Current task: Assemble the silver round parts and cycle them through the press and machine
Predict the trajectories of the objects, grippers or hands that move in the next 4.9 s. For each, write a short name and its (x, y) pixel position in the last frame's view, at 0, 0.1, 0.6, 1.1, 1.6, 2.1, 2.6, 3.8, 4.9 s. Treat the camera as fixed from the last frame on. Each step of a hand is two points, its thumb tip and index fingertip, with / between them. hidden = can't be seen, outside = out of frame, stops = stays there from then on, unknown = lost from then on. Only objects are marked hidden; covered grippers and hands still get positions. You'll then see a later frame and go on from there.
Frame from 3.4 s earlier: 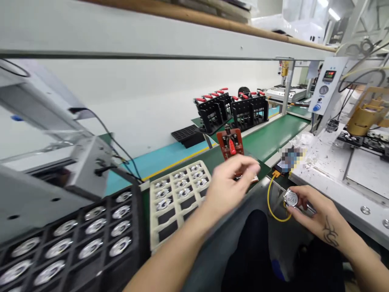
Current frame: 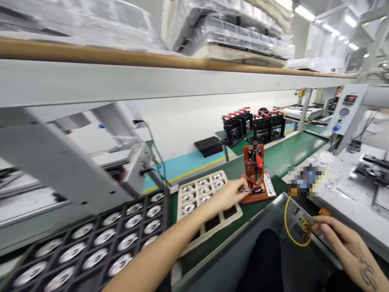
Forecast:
silver round watch case: (244, 190) (271, 199) (353, 221) outside (376, 174) (362, 174) (378, 159) stops
silver round watch case: hidden hidden outside (374, 173) (376, 152) (354, 172) (377, 260) (384, 288) (379, 258)
left hand: (245, 193)/(246, 192) (269, 199)/(273, 201) (351, 223)/(364, 226) (370, 179)/(368, 172) (377, 161)/(376, 153) (349, 182)/(349, 170) (364, 268)/(373, 260) outside (366, 266)/(374, 259)
right hand: (320, 227)/(312, 221) (317, 222)/(306, 213) (347, 226)/(345, 213) outside (373, 178)/(380, 174) (359, 172)/(364, 173) outside outside/(384, 279) outside

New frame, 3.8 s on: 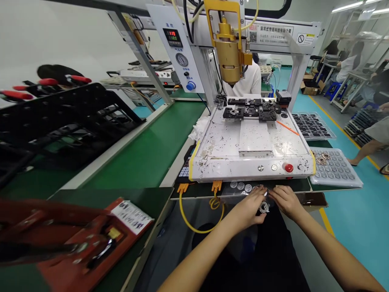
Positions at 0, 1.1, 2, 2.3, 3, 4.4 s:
silver round watch case: (264, 208) (254, 197) (229, 229) (228, 233) (231, 234) (234, 233)
small silver disc: hidden hidden (252, 222) (246, 227) (238, 233) (237, 233)
left hand: (262, 215)/(269, 204) (255, 203)/(256, 194) (228, 227)/(236, 214) (228, 231)/(236, 216) (231, 235)/(240, 218) (233, 232)/(242, 217)
right hand: (273, 196)/(266, 195) (280, 191)/(279, 191) (254, 215)/(260, 223) (247, 219)/(257, 228) (240, 226)/(247, 234) (241, 226)/(248, 232)

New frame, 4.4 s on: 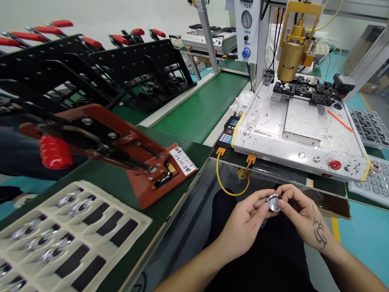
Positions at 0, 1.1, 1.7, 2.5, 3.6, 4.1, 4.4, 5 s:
silver round watch case: (274, 203) (257, 194) (236, 196) (183, 168) (161, 181) stops
silver round watch case: (53, 248) (53, 248) (53, 248) (53, 248) (53, 248) (53, 248) (53, 248) (22, 263)
small silver disc: (275, 204) (257, 193) (235, 197) (180, 170) (155, 186) stops
left hand: (275, 202)/(279, 192) (261, 200)/(257, 196) (214, 203)/(214, 196) outside unknown
right hand: (279, 200)/(282, 208) (259, 195)/(261, 196) (241, 203)/(227, 194) (182, 177)/(178, 166) (154, 181)/(166, 174) unknown

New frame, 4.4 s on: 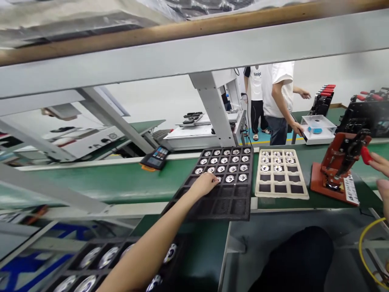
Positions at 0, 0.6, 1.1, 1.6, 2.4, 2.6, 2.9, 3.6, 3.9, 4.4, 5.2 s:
silver round watch case: (279, 169) (276, 163) outside hidden hidden outside hidden hidden hidden hidden hidden
left hand: (219, 181)/(216, 184) (276, 169)/(279, 165) outside unknown

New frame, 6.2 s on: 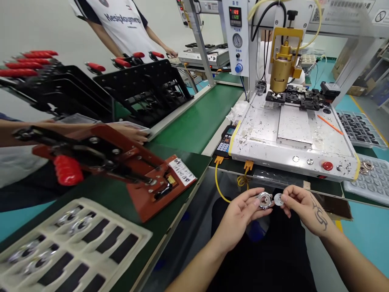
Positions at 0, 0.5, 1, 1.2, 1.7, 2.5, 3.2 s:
silver round watch case: (264, 200) (266, 204) (266, 205) (267, 205) (261, 203) (221, 200) (179, 180)
small silver disc: (279, 200) (267, 206) (266, 207) (266, 207) (260, 203) (217, 204) (176, 181)
left hand: (262, 199)/(266, 191) (264, 205)/(268, 193) (266, 206)/(271, 195) (268, 209)/(271, 196) (260, 207)/(261, 186) (134, 191)/(148, 192) outside/(49, 168)
right hand: (280, 195)/(282, 203) (273, 201)/(276, 210) (272, 202)/(275, 210) (271, 202)/(276, 210) (265, 206)/(261, 204) (230, 199)/(218, 194) (186, 182)/(180, 172)

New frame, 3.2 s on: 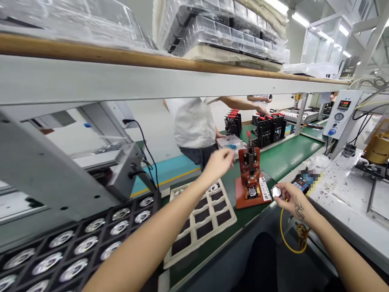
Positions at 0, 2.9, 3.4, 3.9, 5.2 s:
silver round watch case: (277, 192) (253, 195) stops
silver round watch case: (186, 206) (186, 206) (182, 209) (230, 200) outside
small silver disc: (277, 192) (253, 197) (253, 197) (253, 197) hidden
left hand: (237, 151)/(239, 159) (153, 226)/(152, 226) (182, 215)/(178, 213) (226, 201)/(228, 203) (359, 185)/(358, 179)

